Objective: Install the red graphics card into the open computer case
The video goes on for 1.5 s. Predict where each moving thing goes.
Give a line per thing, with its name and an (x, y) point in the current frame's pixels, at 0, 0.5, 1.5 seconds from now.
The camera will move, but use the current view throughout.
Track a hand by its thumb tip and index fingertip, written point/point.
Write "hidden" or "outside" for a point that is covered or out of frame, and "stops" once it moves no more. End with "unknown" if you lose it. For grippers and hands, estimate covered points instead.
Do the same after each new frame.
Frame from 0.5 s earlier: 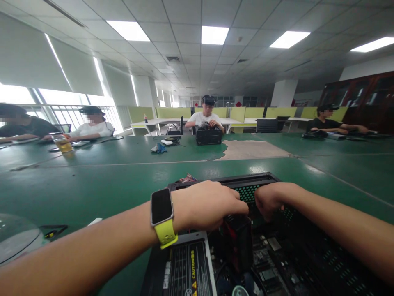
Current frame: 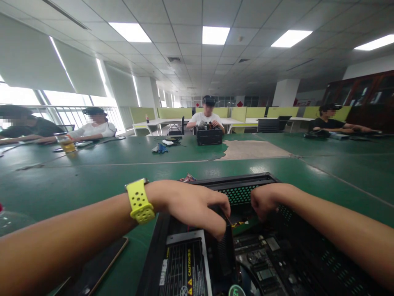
red and black graphics card: (222, 249) (217, 246) (231, 224)
left hand: (228, 245)/(229, 227) (227, 207)/(231, 199) (230, 216)/(247, 206)
right hand: (263, 225)/(264, 218) (262, 216)/(258, 207) (282, 215)/(278, 217)

